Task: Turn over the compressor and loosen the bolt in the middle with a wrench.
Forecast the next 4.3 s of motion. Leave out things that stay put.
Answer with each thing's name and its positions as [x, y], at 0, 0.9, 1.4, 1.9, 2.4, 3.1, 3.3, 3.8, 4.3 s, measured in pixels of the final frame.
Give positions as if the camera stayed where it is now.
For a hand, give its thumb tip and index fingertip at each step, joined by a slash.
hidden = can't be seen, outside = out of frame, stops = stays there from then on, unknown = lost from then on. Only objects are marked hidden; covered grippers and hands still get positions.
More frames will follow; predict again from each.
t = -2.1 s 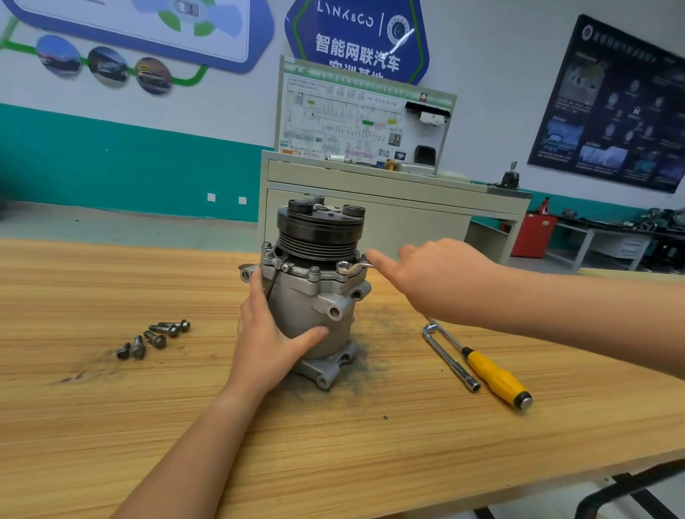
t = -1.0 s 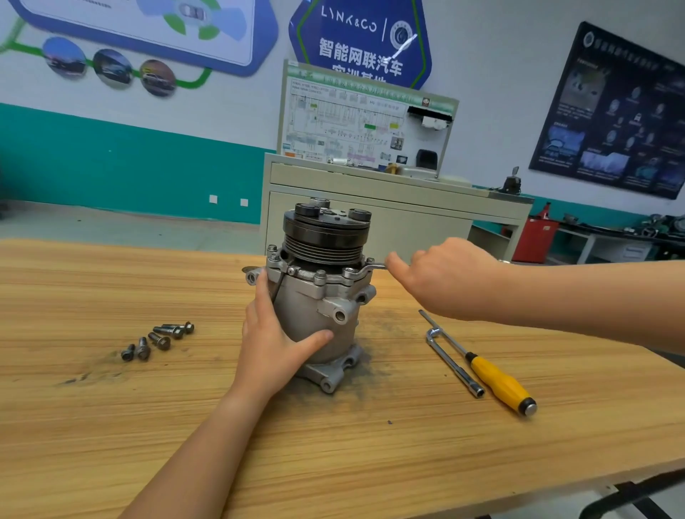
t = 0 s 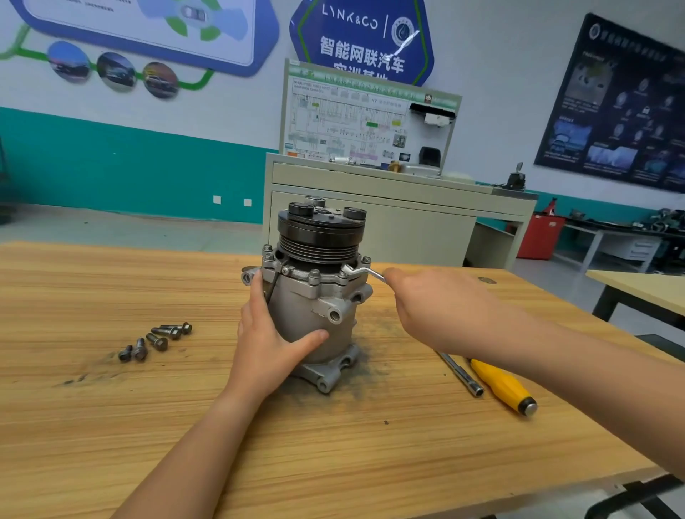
silver offset ring wrench: [380, 277] [370, 269] [359, 257] [384, 279] [367, 270] [426, 231] [407, 257] [382, 255] [387, 257]
right hand: [403, 287]/[388, 282] [409, 266]/[382, 255] [391, 261]/[378, 253] [399, 286]/[384, 274] [405, 271]/[373, 249] [421, 246]/[418, 234] [417, 261]/[406, 257] [409, 271]/[394, 266] [421, 261]/[402, 254]

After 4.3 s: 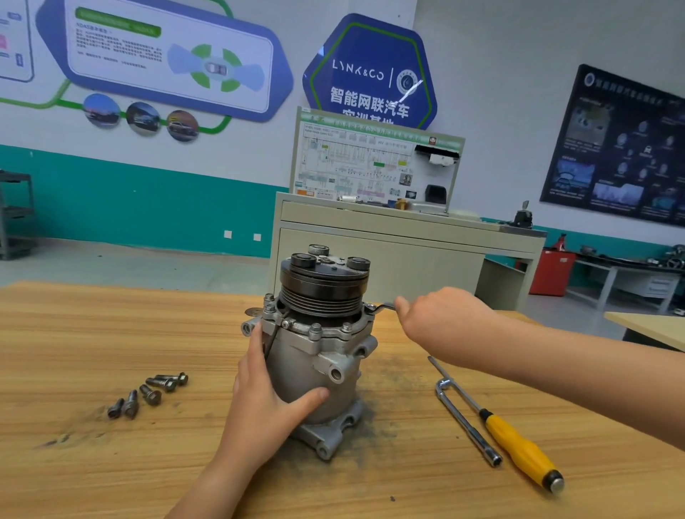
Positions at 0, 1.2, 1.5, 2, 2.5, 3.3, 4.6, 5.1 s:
silver offset ring wrench: [392, 307] [388, 306] [392, 305] [375, 289] [401, 308] [370, 293] [378, 359] [427, 326]
left hand: [328, 392]/[259, 313] [326, 392]/[258, 315] [328, 391]/[259, 315] [328, 393]/[258, 314] [328, 393]/[259, 316] [327, 391]/[258, 315] [265, 333]/[259, 320] [274, 337]/[272, 344]
right hand: [428, 313]/[408, 304] [416, 319]/[402, 316] [415, 311]/[411, 312] [383, 280]/[369, 274] [417, 316]/[408, 315] [384, 283]/[371, 283] [344, 369]/[383, 373] [422, 326]/[422, 342]

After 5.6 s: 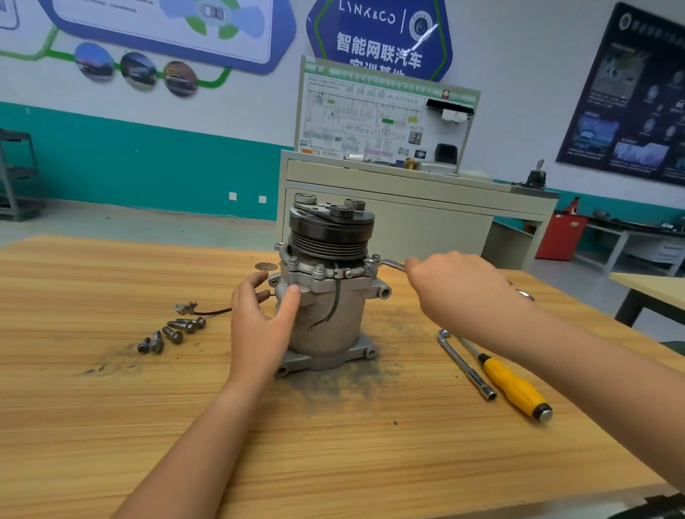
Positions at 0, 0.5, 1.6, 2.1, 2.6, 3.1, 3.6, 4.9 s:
silver offset ring wrench: [400, 266] [406, 257] [392, 260] [393, 256] [395, 260] [377, 249] [407, 269] [425, 208]
left hand: [291, 283]/[270, 266] [290, 282]/[280, 267] [289, 284]/[282, 271] stops
right hand: [430, 276]/[413, 273] [433, 260]/[421, 257] [426, 269]/[415, 269] [414, 262]/[420, 267] [406, 272]/[420, 270] [395, 241]/[382, 240] [412, 274]/[405, 276] [435, 228]/[424, 203]

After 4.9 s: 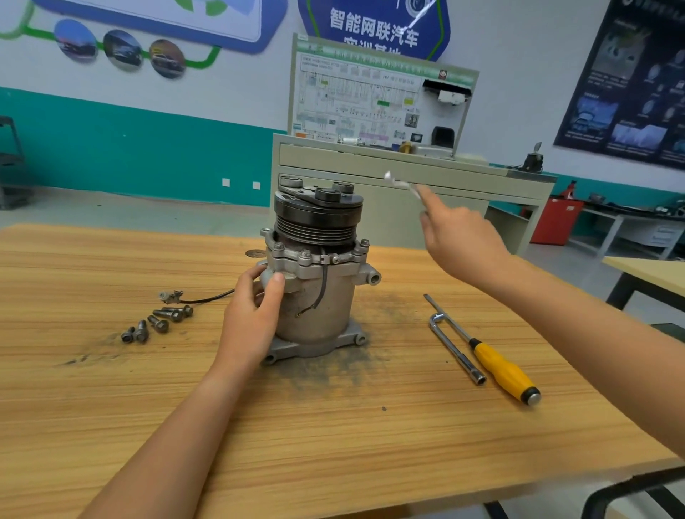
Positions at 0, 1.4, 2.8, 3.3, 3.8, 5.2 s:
silver offset ring wrench: [414, 192] [385, 218] [368, 226] [411, 240] [392, 239] [383, 238]
right hand: [425, 213]/[414, 186] [397, 213]/[390, 210] [382, 215]/[369, 213] [419, 246]/[422, 261] [411, 241]/[412, 250] [414, 237]/[398, 238]

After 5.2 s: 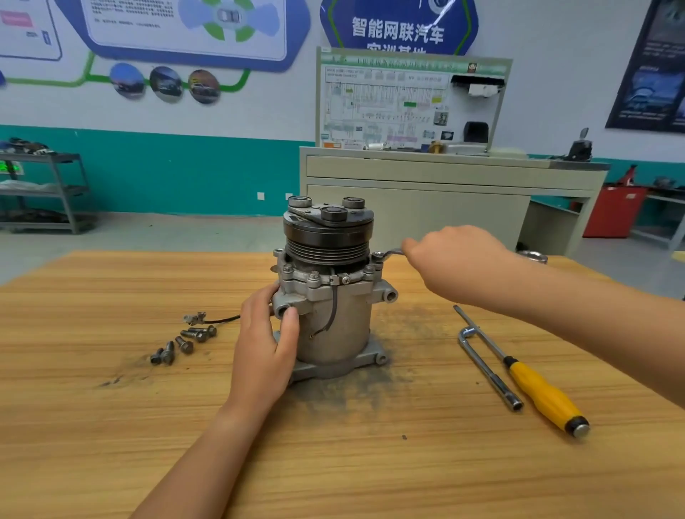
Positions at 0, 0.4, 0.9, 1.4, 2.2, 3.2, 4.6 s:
silver offset ring wrench: [399, 251] [406, 250] [388, 232] [409, 253] [388, 238] [409, 245] [419, 251]
right hand: [432, 250]/[416, 251] [427, 249]/[426, 256] [399, 222]/[383, 208] [428, 258]/[420, 260] [401, 229]/[385, 223] [433, 253]/[431, 267] [434, 255]/[435, 265]

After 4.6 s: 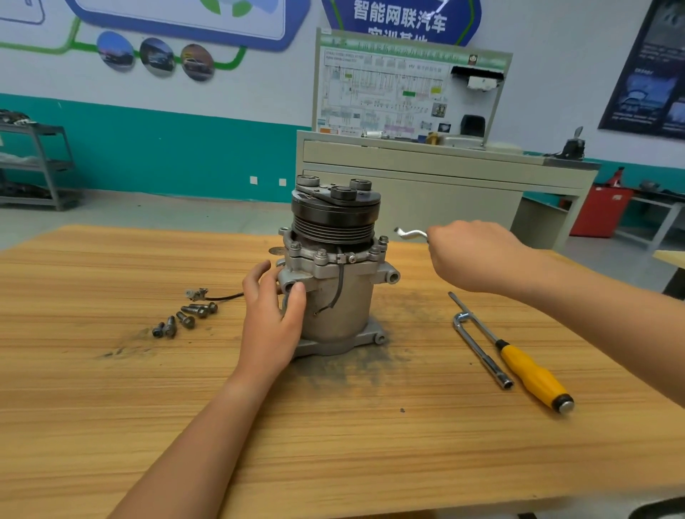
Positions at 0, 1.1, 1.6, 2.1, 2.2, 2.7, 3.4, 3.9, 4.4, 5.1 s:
silver offset ring wrench: [423, 234] [401, 228] [420, 208] [406, 233] [400, 234] [405, 232] [417, 236] [400, 234] [399, 226] [430, 241]
left hand: [296, 280]/[293, 262] [296, 281]/[284, 257] [296, 280]/[287, 258] [282, 275]/[274, 260] [280, 275]/[275, 260] stops
right hand: [437, 239]/[437, 248] [430, 221]/[419, 222] [423, 215]/[432, 214] [433, 234]/[422, 232] [430, 233]/[417, 231] [439, 230]/[420, 223] [426, 246]/[416, 228] [430, 232]/[413, 229] [425, 217]/[404, 212] [430, 244]/[427, 246]

